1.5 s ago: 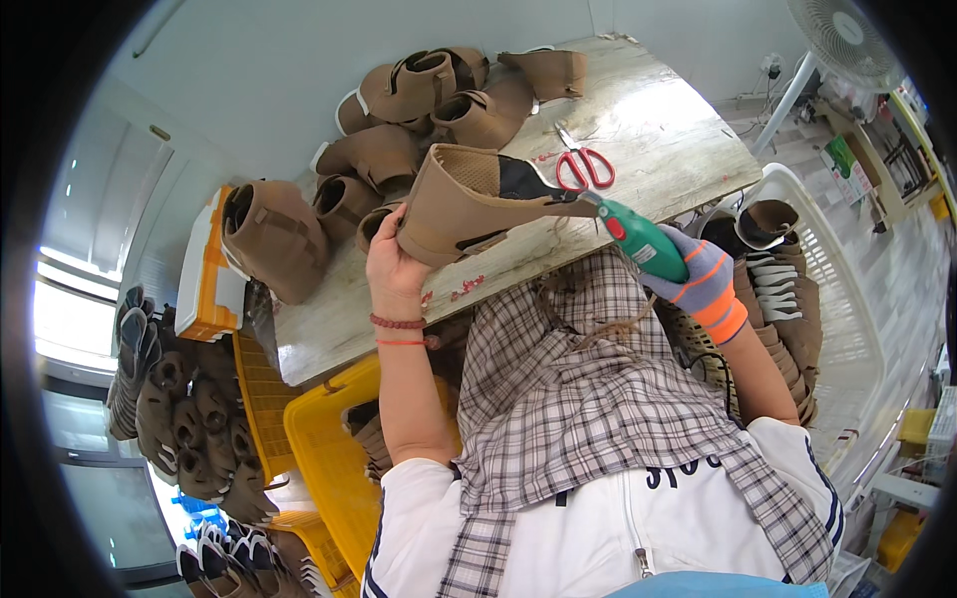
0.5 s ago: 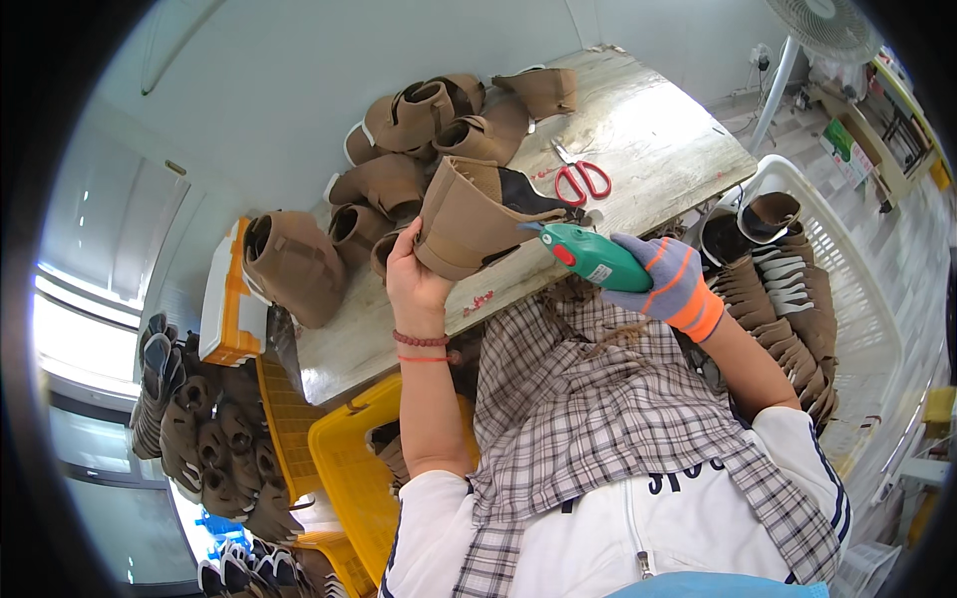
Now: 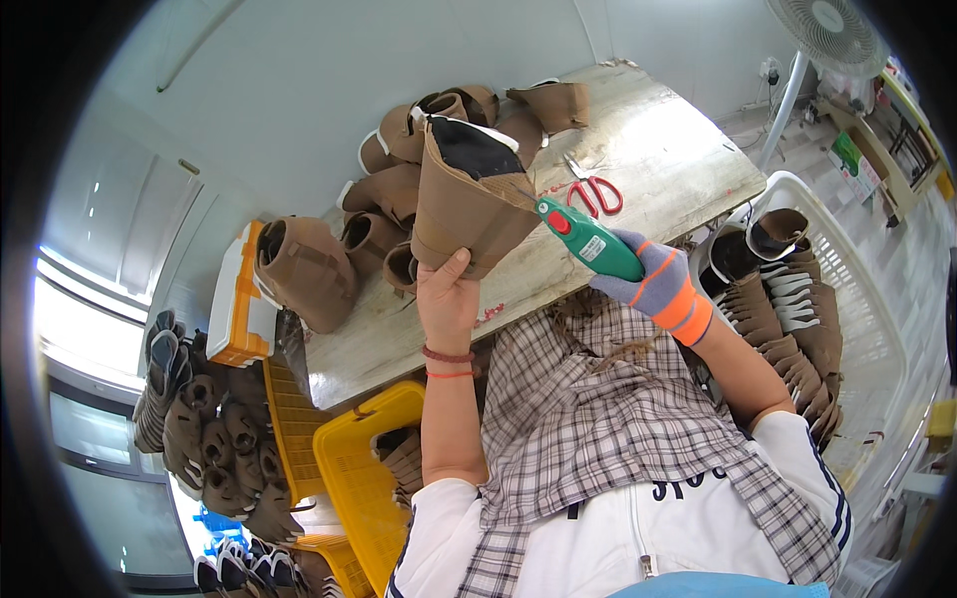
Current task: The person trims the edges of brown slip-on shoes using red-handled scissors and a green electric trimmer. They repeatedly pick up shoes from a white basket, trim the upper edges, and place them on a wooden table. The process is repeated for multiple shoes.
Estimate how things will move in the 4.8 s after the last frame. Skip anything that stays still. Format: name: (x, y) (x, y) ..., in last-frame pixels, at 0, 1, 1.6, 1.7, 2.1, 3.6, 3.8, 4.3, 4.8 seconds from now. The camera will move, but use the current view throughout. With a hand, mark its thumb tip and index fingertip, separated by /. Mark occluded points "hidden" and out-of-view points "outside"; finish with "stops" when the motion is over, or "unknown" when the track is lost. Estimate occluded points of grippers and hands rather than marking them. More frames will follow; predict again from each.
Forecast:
green electric trimmer: (588, 241) (594, 202) (663, 168) (669, 161) (672, 196) stops
red-handled scissors: (588, 187) (588, 187) (588, 187) (588, 187) (571, 159) (551, 335) (562, 330) (528, 333) (561, 337)
brown shoe upper: (470, 197) (492, 180) (482, 208) (527, 225) (567, 244) (527, 369) (527, 365) (525, 363) (527, 380)
left hand: (461, 253)/(444, 213) (519, 259)/(518, 245) (486, 270)/(484, 254) (519, 270)/(523, 253) (550, 287)/(556, 271) (458, 365)/(480, 360) (456, 367)/(478, 357) (463, 366)/(477, 349) (451, 386)/(470, 371)
right hand: (593, 284)/(608, 237) (595, 243)/(608, 221) (660, 184)/(683, 179) (662, 178)/(683, 171) (592, 188)/(595, 182) (593, 342)/(587, 320) (611, 338)/(605, 316) (565, 338)/(562, 315) (600, 352)/(598, 330)

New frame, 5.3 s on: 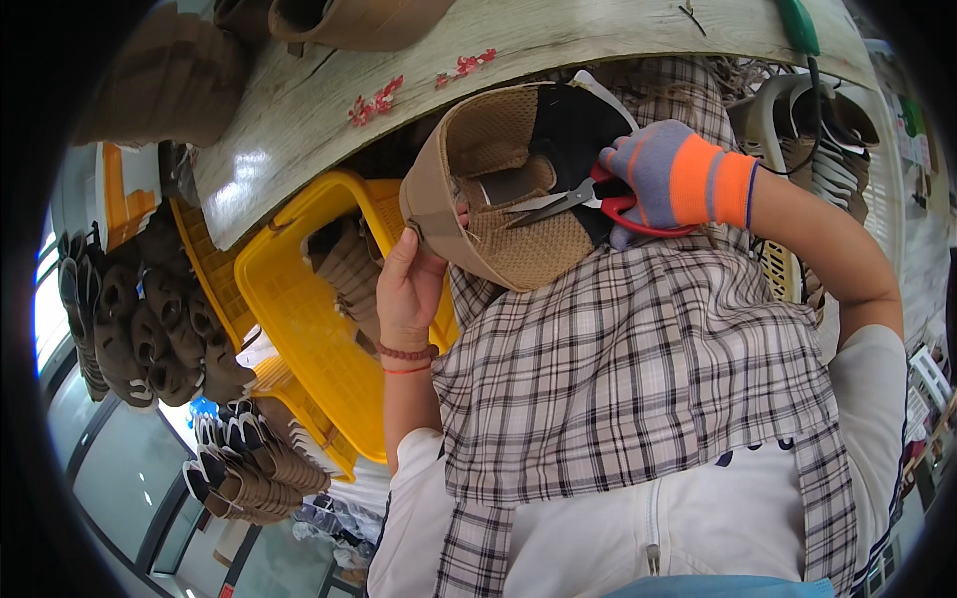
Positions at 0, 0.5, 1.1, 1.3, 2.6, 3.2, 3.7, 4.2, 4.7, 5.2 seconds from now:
red-handled scissors: (586, 193) (599, 169) (561, 183) (588, 161) (561, 198) (589, 153) (623, 182) (631, 176) (628, 164) (598, 147)
left hand: (404, 228)/(436, 200) (404, 235)/(449, 234) (404, 236)/(448, 247) (422, 234)/(448, 236) (468, 246)/(464, 223) (475, 245)/(480, 218) (473, 247)/(475, 220) (469, 239)/(467, 208) (430, 157)/(439, 145) (429, 166)/(431, 148)
right hand: (618, 207)/(617, 169) (621, 181)/(621, 144) (598, 192)/(601, 165) (605, 199)/(620, 150) (578, 230)/(600, 191) (598, 193)/(619, 162) (641, 205)/(648, 168) (641, 209)/(651, 186) (630, 149)/(671, 224) (588, 157)/(645, 197)

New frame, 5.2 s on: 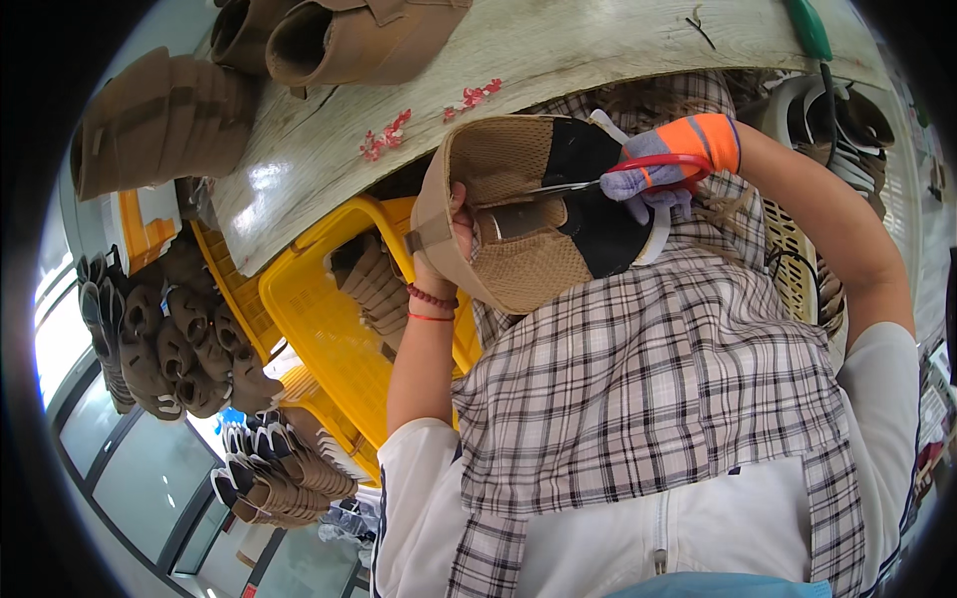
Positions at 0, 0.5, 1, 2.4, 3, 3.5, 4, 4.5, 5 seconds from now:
red-handled scissors: (610, 178) (587, 187) (569, 181) (730, 139) (740, 133) (623, 147) (598, 143) (595, 133) (539, 139)
brown shoe upper: (526, 209) (523, 210) (520, 213) outside stops
brown shoe upper: (365, 40) (365, 40) (365, 40) (365, 40) (530, 222) (513, 188) (515, 180) (516, 178) (513, 186)
left hand: (446, 190)/(447, 171) (448, 183)/(446, 180) (448, 184)/(449, 156) outside (373, 253)/(384, 249) (404, 215)/(434, 211) (465, 179)/(445, 150) (472, 187)/(450, 158) (444, 185)/(442, 151)
right hand: (601, 185)/(659, 218) (580, 208)/(635, 223) (541, 208)/(622, 229) (734, 136)/(695, 165) (738, 145)/(716, 158) (649, 159)/(650, 126) (620, 147)/(622, 113) (614, 142)/(618, 102) (570, 135)/(569, 113)

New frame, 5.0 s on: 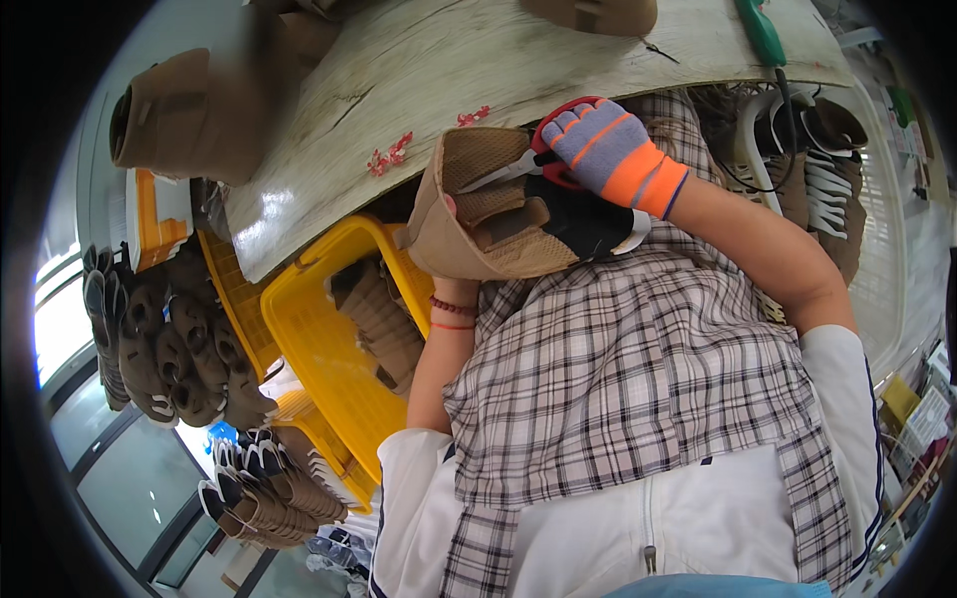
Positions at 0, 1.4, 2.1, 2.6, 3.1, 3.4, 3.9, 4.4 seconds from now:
red-handled scissors: (531, 161) (524, 235) (572, 226) (599, 224) (590, 235) (592, 225) (573, 204) (575, 215)
brown shoe upper: (508, 206) (495, 230) (502, 225) (509, 221) (509, 221) (508, 223) stops
left hand: (446, 200)/(445, 173) (469, 285)/(464, 269) (463, 283)/(463, 268) (469, 281)/(465, 266) (471, 281)/(466, 266) (471, 282)/(466, 267) (469, 281)/(467, 259) (478, 282)/(476, 261)
right hand: (558, 157)/(557, 138) (561, 219)/(560, 207) (603, 229)/(596, 197) (620, 232)/(620, 200) (611, 243)/(615, 217) (613, 239)/(617, 211) (597, 223)/(597, 174) (599, 233)/(609, 194)

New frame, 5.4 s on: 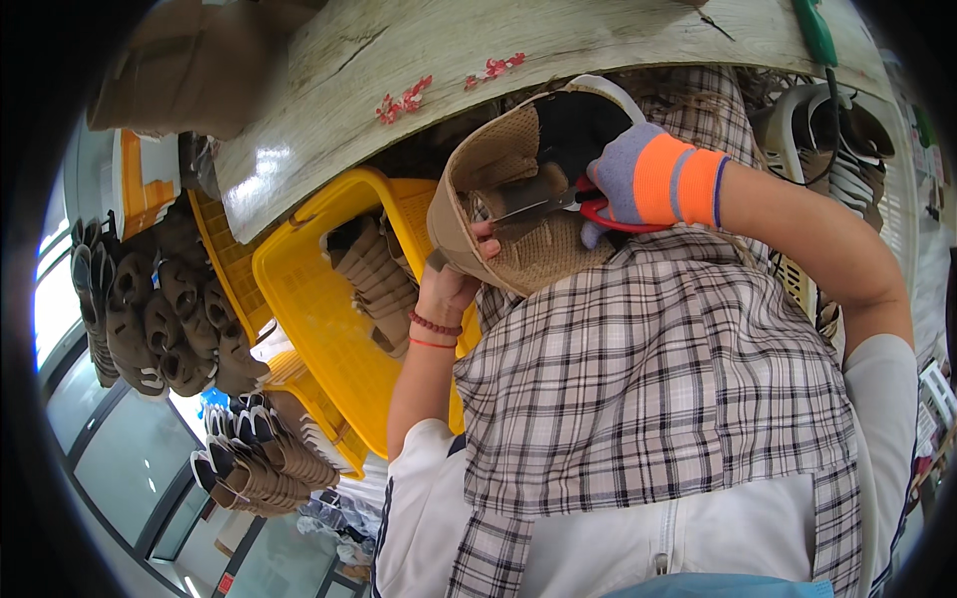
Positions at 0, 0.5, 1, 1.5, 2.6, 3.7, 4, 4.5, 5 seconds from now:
red-handled scissors: (568, 199) (555, 199) (565, 201) (559, 197) (600, 193) (558, 175) (609, 176) (683, 152) (670, 133)
brown shoe upper: (526, 185) (521, 185) (522, 187) (518, 186) (524, 183) (521, 186) (526, 188) (429, 100) outside
left hand: (491, 246)/(487, 225) (488, 246)/(481, 227) (488, 246)/(486, 226) (480, 244)/(480, 226) (476, 227)/(474, 208) (440, 173)/(446, 180) (461, 179)/(456, 163) (351, 168)/(326, 45) outside
right hand: (601, 217)/(619, 187) (588, 238)/(604, 177) (593, 211)/(609, 182) (601, 188)/(607, 173) (616, 210)/(645, 199) (553, 215)/(611, 180) (599, 187)/(648, 219) (705, 146)/(688, 213) (710, 128)/(673, 200)

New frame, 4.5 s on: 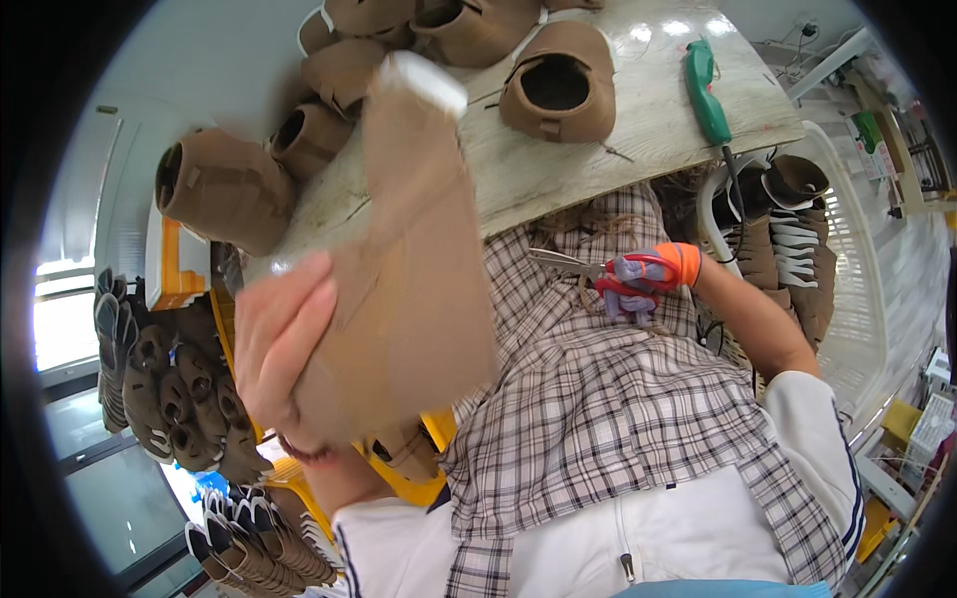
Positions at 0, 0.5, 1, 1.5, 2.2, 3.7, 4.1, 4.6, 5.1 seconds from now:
red-handled scissors: (601, 271) (586, 259) (588, 248) (616, 251) (551, 277) (500, 281) (562, 279) (555, 278) (528, 322)
brown shoe upper: (401, 277) (564, 71) (562, 93) stops
brown shoe upper: (311, 139) (311, 139) (298, 133) (300, 224) (489, 306) (489, 315) (488, 316) (475, 311) (477, 322)
brown shoe upper: (341, 72) (341, 72) (341, 72) (357, 90) (398, 203) stops
left hand: (365, 321)/(351, 265) (565, 52)/(599, 52) (309, 142)/(298, 134) (230, 225)/(244, 212) (422, 335)/(430, 318) (432, 312)/(431, 291) (429, 310)/(428, 284) (419, 316)/(417, 293) (448, 364)/(445, 350)
right hand: (614, 262)/(617, 318) (612, 247)/(600, 311) (606, 239)/(599, 304) (615, 271)/(607, 267) (574, 282)/(567, 256) (523, 278)/(518, 258) (579, 278)/(574, 255) (571, 293)/(569, 267) (555, 323)/(551, 297)

